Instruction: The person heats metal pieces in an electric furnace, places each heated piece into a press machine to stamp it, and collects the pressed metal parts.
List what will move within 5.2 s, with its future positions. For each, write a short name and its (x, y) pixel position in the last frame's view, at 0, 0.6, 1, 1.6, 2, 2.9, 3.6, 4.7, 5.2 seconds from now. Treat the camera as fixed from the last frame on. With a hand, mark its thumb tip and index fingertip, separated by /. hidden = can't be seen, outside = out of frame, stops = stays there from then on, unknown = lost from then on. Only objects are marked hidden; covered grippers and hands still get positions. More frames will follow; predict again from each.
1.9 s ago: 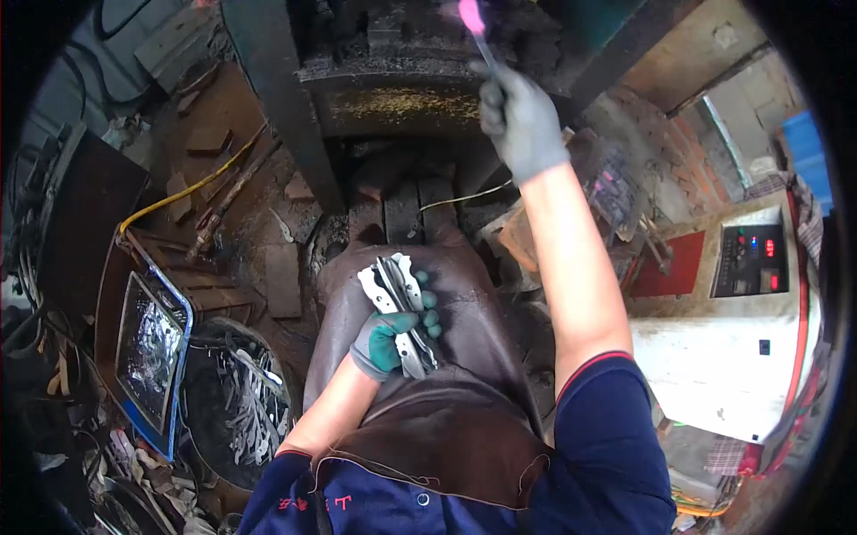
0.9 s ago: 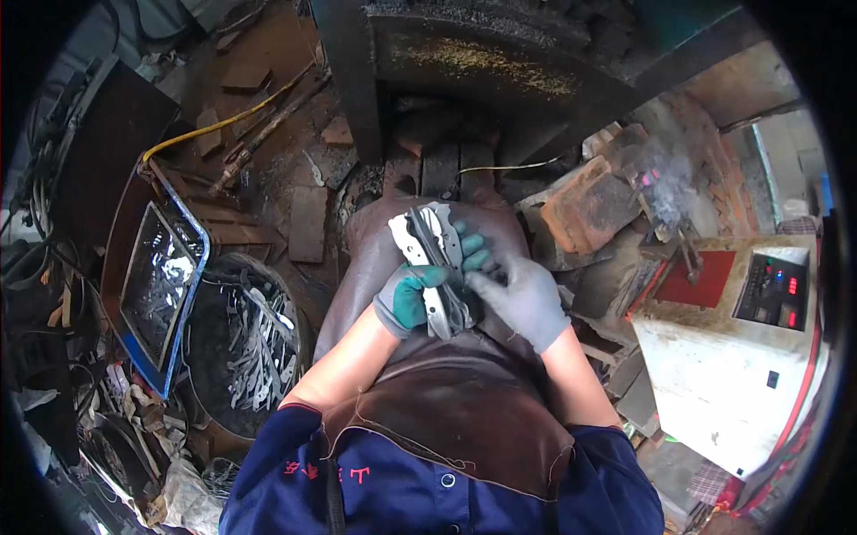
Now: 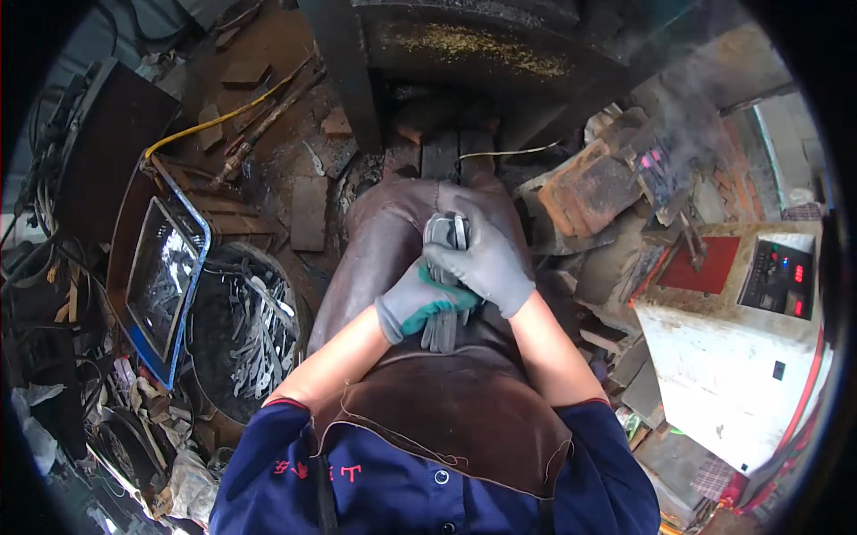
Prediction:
bundle of flat steel blanks: (445, 278) (431, 267) (419, 260) (424, 257) stops
flat steel blank: (648, 177) (648, 177) (648, 177) (648, 177) (648, 177) (642, 177) outside hidden outside
flat steel blank: hidden (468, 251) (620, 216) (642, 191) (651, 189) stops
left hand: (466, 290)/(476, 264) (452, 265)/(459, 246) (432, 260)/(438, 246) (436, 257)/(444, 246) (447, 264)/(454, 254) (445, 263)/(453, 246) (447, 267)/(453, 236) (448, 256)/(448, 226) (452, 258)/(458, 243)
right hand: (440, 246)/(457, 211) (477, 310)/(487, 309) (599, 256)/(594, 247) (636, 210)/(629, 205) (585, 44)/(561, 57) (633, 183)/(629, 183) outside (621, 209)/(620, 195) (566, 3)/(542, 12)

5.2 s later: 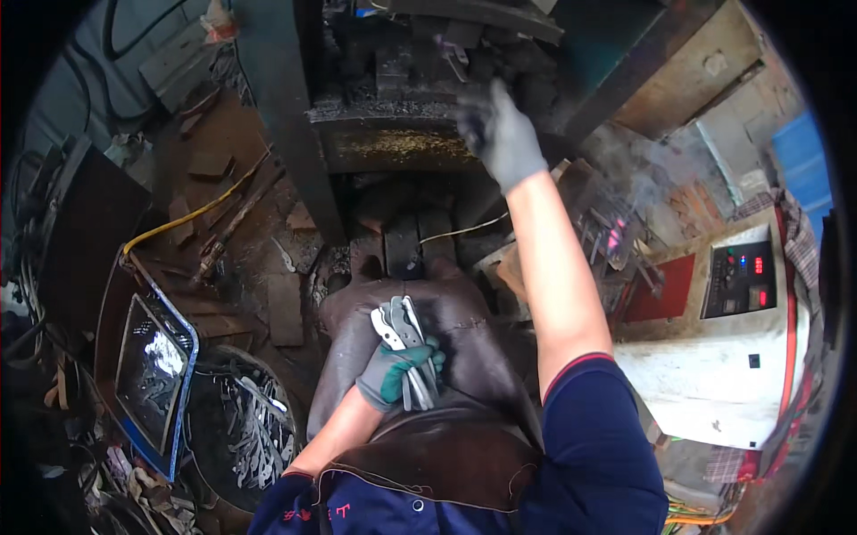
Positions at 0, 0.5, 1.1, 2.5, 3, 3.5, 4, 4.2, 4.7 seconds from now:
flat steel blank: (454, 62) (152, 252) hidden hidden hidden hidden hidden hidden hidden
flat steel blank: (609, 250) (609, 250) (608, 252) hidden hidden hidden (438, 51) stops
flat steel blank: hidden hidden hidden hidden (426, 348) (436, 343) (442, 328) (511, 306) (599, 269)
left hand: (426, 348)/(428, 333) (425, 350)/(425, 334) (421, 351)/(416, 321) (423, 343)/(427, 315) (419, 332)/(426, 321) (423, 334)/(424, 320) (427, 333)/(431, 325) (428, 333)/(428, 321) (432, 338)/(427, 318)
right hand: (497, 91)/(477, 105) (337, 235)/(317, 189) (608, 274)/(593, 275) (476, 269)/(472, 286) (437, 365)/(450, 362) (443, 364)/(452, 368) (451, 360)/(458, 359) (541, 321)/(531, 315) (586, 295)/(582, 283)

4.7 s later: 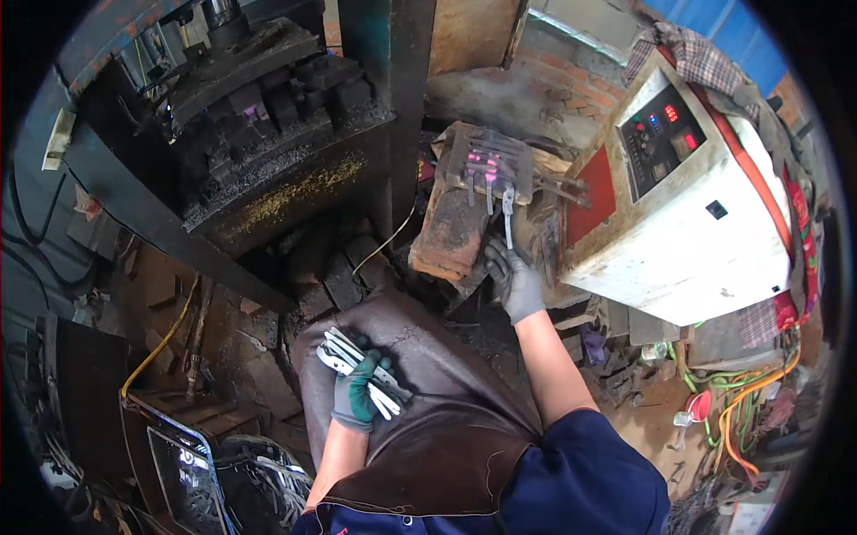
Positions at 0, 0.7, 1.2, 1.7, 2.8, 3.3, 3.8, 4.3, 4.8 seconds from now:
flat steel blank: (254, 119) (273, 120) hidden hidden hidden hidden hidden hidden hidden
flat steel blank: (489, 187) (489, 187) (489, 187) (477, 196) hidden hidden hidden (269, 114) (157, 324)
flat steel blank: (508, 217) (497, 193) stops
flat steel blank: hidden hidden hidden hidden hidden (443, 223) (498, 196) stops
left hand: (374, 359)/(365, 343) (377, 360)/(371, 343) (375, 362)/(375, 355) (378, 360)/(371, 342) (376, 359)/(380, 343) (374, 363)/(370, 343) (375, 363)/(369, 341) (386, 362)/(383, 346) (378, 364)/(380, 356)
right hand: (512, 247)/(506, 237) (279, 131)/(275, 143) (380, 227)/(368, 216) (478, 212)/(470, 211) (339, 332)/(351, 324) (488, 247)/(481, 249) (505, 217)/(496, 212) (302, 124)/(294, 141) (223, 313)/(214, 289)

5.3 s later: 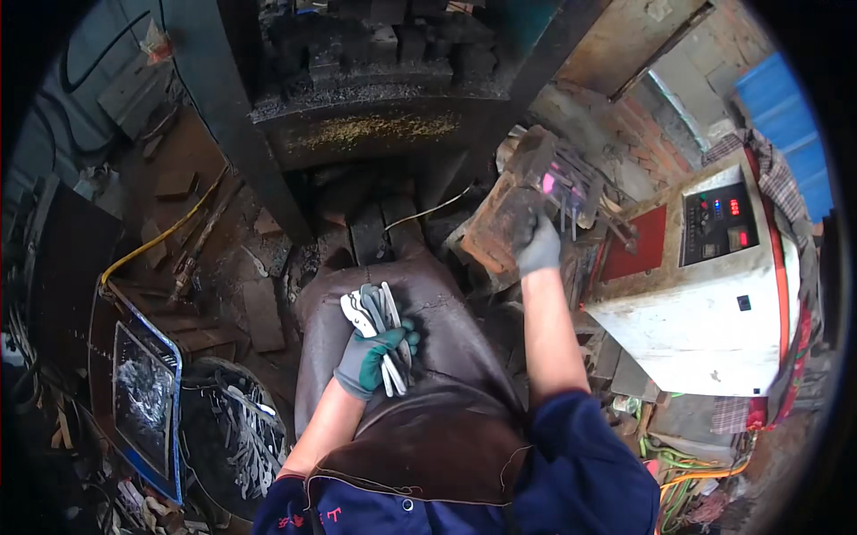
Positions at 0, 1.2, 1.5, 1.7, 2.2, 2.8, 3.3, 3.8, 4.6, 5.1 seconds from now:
flat steel blank: (544, 197) hidden hidden hidden hidden (389, 72) hidden hidden hidden hidden
flat steel blank: (573, 217) (573, 217) (573, 217) (573, 217) (573, 217) (573, 217) (573, 217) (567, 229) (379, 38) hidden
flat steel blank: hidden hidden (485, 220) (545, 230) (541, 197) hidden hidden hidden hidden hidden
right hand: (540, 205)/(533, 207) (383, 280)/(405, 281) (529, 238)/(519, 241) (550, 257)/(544, 250) (540, 200)/(530, 196) (405, 102)/(389, 105) (517, 228)/(503, 229) (569, 245)/(559, 251) (393, 39)/(378, 62) (378, 304)/(400, 292)

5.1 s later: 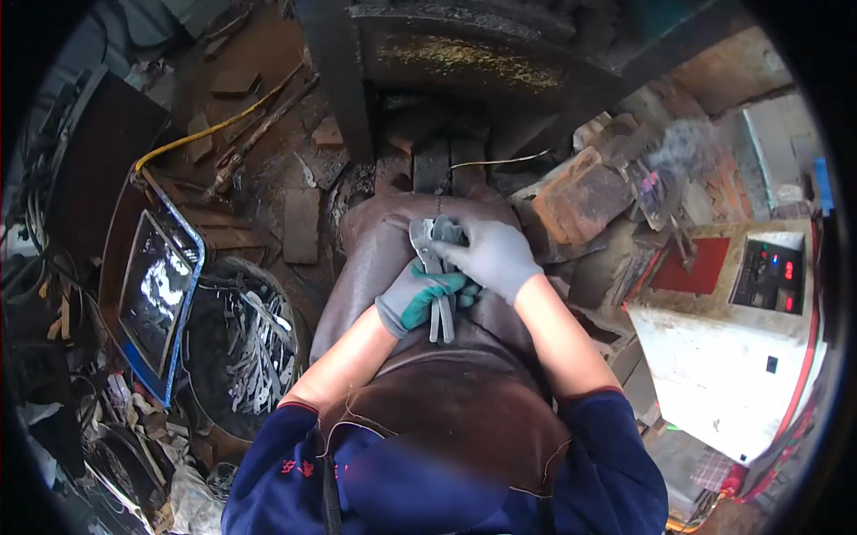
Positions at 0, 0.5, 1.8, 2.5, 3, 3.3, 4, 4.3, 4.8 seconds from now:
bundle of flat steel blanks: (437, 276) (423, 273) (434, 278) (427, 274) (431, 274) (433, 274) (419, 272) stops
flat steel blank: (653, 205) (653, 205) (653, 205) (641, 210) outside outside hidden hidden hidden
flat steel blank: hidden (640, 240) hidden (657, 217) stops
flat steel blank: hidden hidden hidden hidden hidden hidden (584, 194) (629, 218) (640, 201)
left hand: (461, 275)/(469, 257) (443, 267)/(452, 265) (454, 272)/(460, 256) (449, 267)/(457, 264) (454, 270)/(460, 259) (453, 271)/(461, 257) (442, 264)/(447, 249) stops
right hand: (446, 240)/(468, 234) (634, 262)/(627, 254) (388, 128)/(376, 92) (629, 211)/(623, 207) outside outside (617, 236)/(604, 234) (621, 252)/(616, 239) (627, 211)/(622, 206)

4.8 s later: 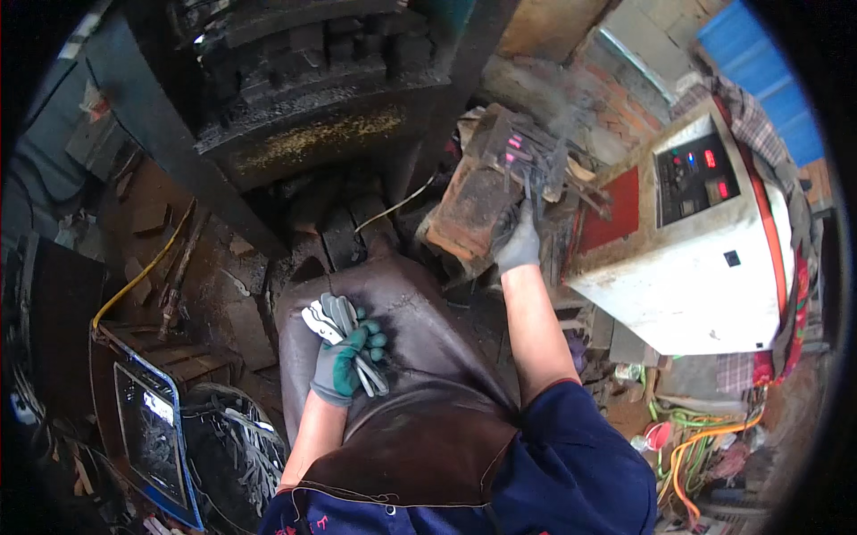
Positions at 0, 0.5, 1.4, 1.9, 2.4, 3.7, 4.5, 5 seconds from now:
flat steel blank: (508, 167) (508, 167) (513, 179) (322, 49) (317, 44) hidden (300, 105) hidden
left hand: (364, 331)/(362, 314) (373, 331)/(372, 312) (371, 331)/(370, 313) (372, 328)/(373, 311) (373, 329)/(374, 308) (363, 325)/(371, 317) (366, 329)/(374, 319) (370, 331)/(387, 322)
right hand: (524, 199)/(517, 197) (341, 58)/(331, 66) (517, 192)/(506, 199) (347, 61)/(334, 72) (349, 60)/(334, 85) (516, 192)/(511, 183) (298, 166)/(285, 169) (512, 216)/(495, 219)

